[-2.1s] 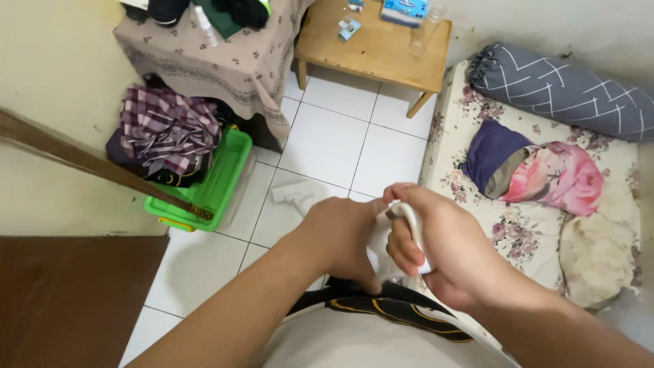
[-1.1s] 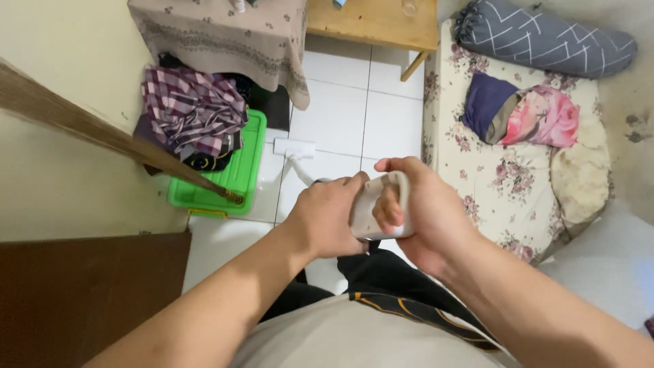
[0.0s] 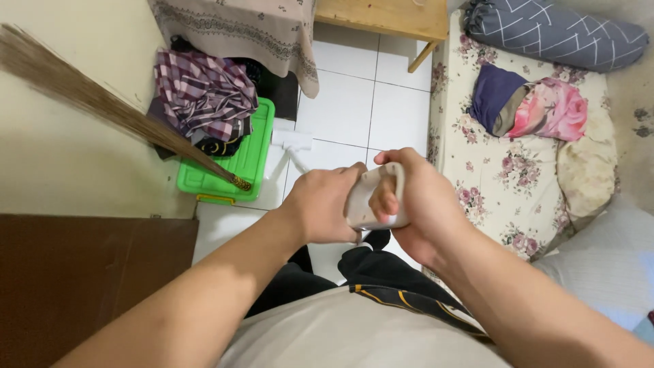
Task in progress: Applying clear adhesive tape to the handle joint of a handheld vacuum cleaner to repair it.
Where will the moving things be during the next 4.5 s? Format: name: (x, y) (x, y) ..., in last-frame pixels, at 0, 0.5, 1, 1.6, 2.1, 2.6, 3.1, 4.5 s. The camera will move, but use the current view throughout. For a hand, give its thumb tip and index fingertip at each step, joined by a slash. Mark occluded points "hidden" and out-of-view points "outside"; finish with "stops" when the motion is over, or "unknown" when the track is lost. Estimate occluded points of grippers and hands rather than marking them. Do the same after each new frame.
white stick vacuum cleaner: (361, 201) (351, 216) (353, 234) (377, 248) (405, 289) (377, 281) (382, 298) (345, 271)
left hand: (356, 238)/(360, 184) (349, 247)/(355, 189) (353, 271)/(357, 226) (363, 299)/(362, 245) (400, 353)/(395, 280) (371, 314)/(372, 252) (373, 345)/(382, 270) (340, 314)/(344, 265)
right hand: (393, 158)/(377, 165) (382, 175)/(365, 180) (350, 254)/(369, 190) (378, 304)/(378, 215) (417, 341)/(411, 268) (385, 328)/(391, 272) (389, 357)/(393, 290) (350, 269)/(362, 234)

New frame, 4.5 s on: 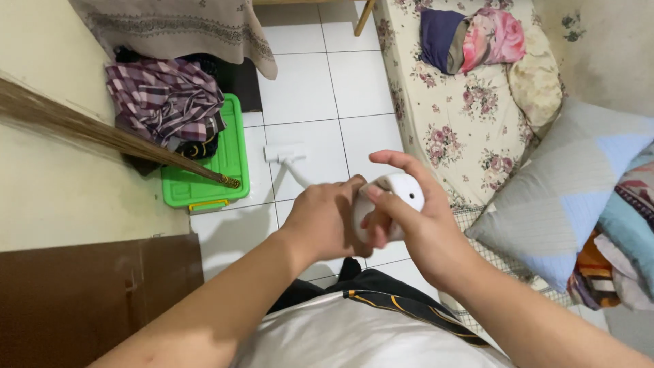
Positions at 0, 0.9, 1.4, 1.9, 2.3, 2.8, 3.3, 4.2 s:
white stick vacuum cleaner: (364, 204) (361, 199) (391, 220) (427, 194) (427, 188) (459, 217) (422, 193) (446, 190)
left hand: (370, 248)/(359, 204) (371, 246)/(364, 187) (406, 250)/(387, 226) (428, 209)/(417, 190) (424, 227)/(405, 174) (459, 263)/(425, 200) (416, 231)/(402, 177) (453, 225)/(432, 205)
right hand: (371, 194)/(371, 163) (375, 168)/(370, 175) (411, 183)/(403, 188) (456, 150)/(443, 157) (455, 146)/(447, 154) (490, 163)/(474, 172) (448, 161)/(437, 171) (471, 147)/(456, 163)

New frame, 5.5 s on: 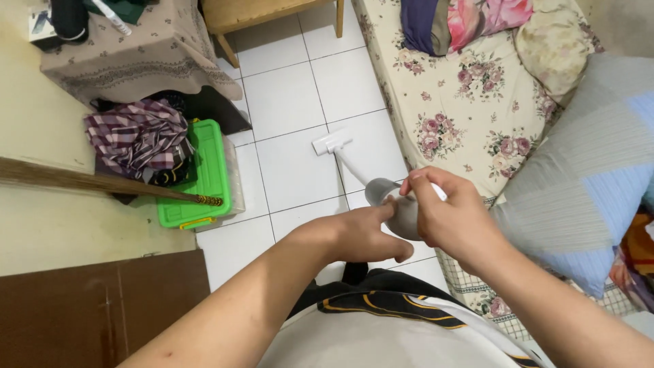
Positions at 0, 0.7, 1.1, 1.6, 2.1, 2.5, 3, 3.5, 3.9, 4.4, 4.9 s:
white stick vacuum cleaner: (399, 210) (399, 192) (409, 206) (377, 167) (391, 180) (371, 162) (449, 197) (481, 175) (485, 188) (524, 188) (464, 129)
left hand: (405, 259)/(395, 223) (398, 236)/(388, 184) (393, 248)/(396, 201) (366, 206)/(369, 166) (364, 216)/(384, 201) (355, 195)/(367, 168) (434, 240)/(425, 203) (487, 203)/(471, 199) (494, 227)/(457, 191) (532, 207)/(504, 228) (467, 141)/(452, 148)
right hand: (414, 178)/(404, 195) (418, 159)/(409, 176) (432, 145)/(421, 175) (394, 134)/(386, 155) (419, 125)/(403, 154) (387, 130)/(377, 154) (470, 148)/(455, 172) (506, 130)/(488, 161) (509, 161)/(495, 182) (534, 155)/(521, 180) (487, 98)/(474, 115)

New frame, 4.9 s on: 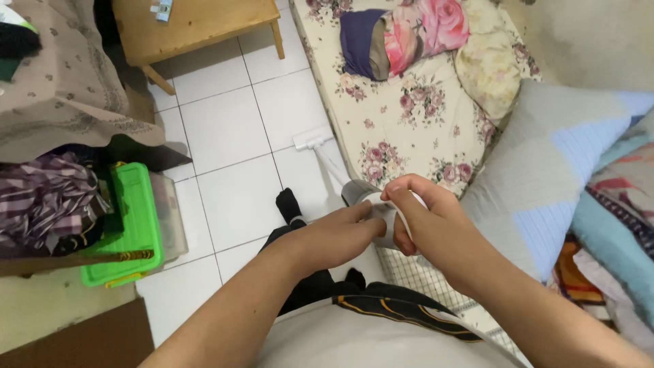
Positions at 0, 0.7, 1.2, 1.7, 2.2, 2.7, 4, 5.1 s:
white stick vacuum cleaner: (378, 213) (342, 90) (345, 81) (366, 58) (354, 58) (365, 57) (342, 52) (326, 80)
left hand: (380, 227)/(376, 218) (342, 79)/(345, 75) (360, 103)/(354, 69) (399, 100)/(378, 68) (373, 100)/(365, 42) (384, 96)/(373, 41) (355, 103)/(345, 35) (333, 115)/(330, 74)
right hand: (392, 190)/(383, 203) (352, 49)/(344, 65) (356, 49)/(347, 64) (367, 1)/(358, 27) (351, 7)/(343, 31) (364, 5)/(355, 26) outside/(331, 22) (329, 38)/(320, 58)

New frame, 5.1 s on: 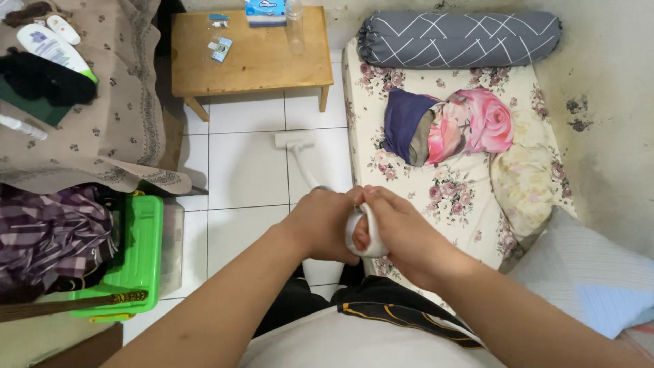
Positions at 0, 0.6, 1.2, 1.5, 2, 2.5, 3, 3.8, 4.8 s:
white stick vacuum cleaner: (354, 225) (367, 212) (388, 216) (369, 205) (326, 231) (260, 229) (221, 239) (209, 265) (248, 223)
left hand: (352, 260)/(360, 207) (370, 258)/(374, 191) (389, 274)/(376, 220) (364, 236)/(368, 193) (323, 291)/(334, 222) (246, 284)/(271, 230) (224, 284)/(246, 222) (201, 327)/(230, 270) (244, 278)/(266, 227)
right hand: (368, 191)/(353, 207) (359, 239)/(367, 197) (386, 259)/(392, 211) (363, 240)/(372, 199) (314, 269)/(326, 224) (237, 243)/(247, 219) (220, 256)/(217, 227) (225, 265)/(212, 236) (247, 231)/(242, 208)

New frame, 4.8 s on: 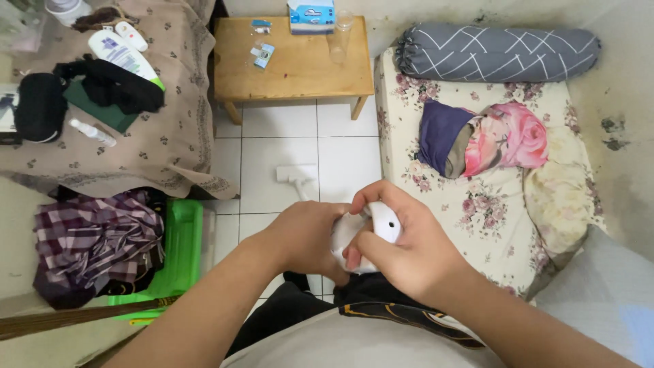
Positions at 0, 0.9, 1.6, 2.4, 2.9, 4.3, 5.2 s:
white stick vacuum cleaner: (347, 231) (382, 204) (366, 215) (248, 214) (222, 247) outside outside
left hand: (340, 286)/(351, 235) (393, 249)/(382, 190) (376, 263)/(361, 201) (258, 266)/(261, 199) (237, 305)/(245, 229) outside/(237, 355) outside
right hand: (361, 240)/(353, 217) (401, 243)/(384, 181) (392, 257)/(364, 202) (235, 261)/(235, 201) (193, 310)/(195, 236) outside outside

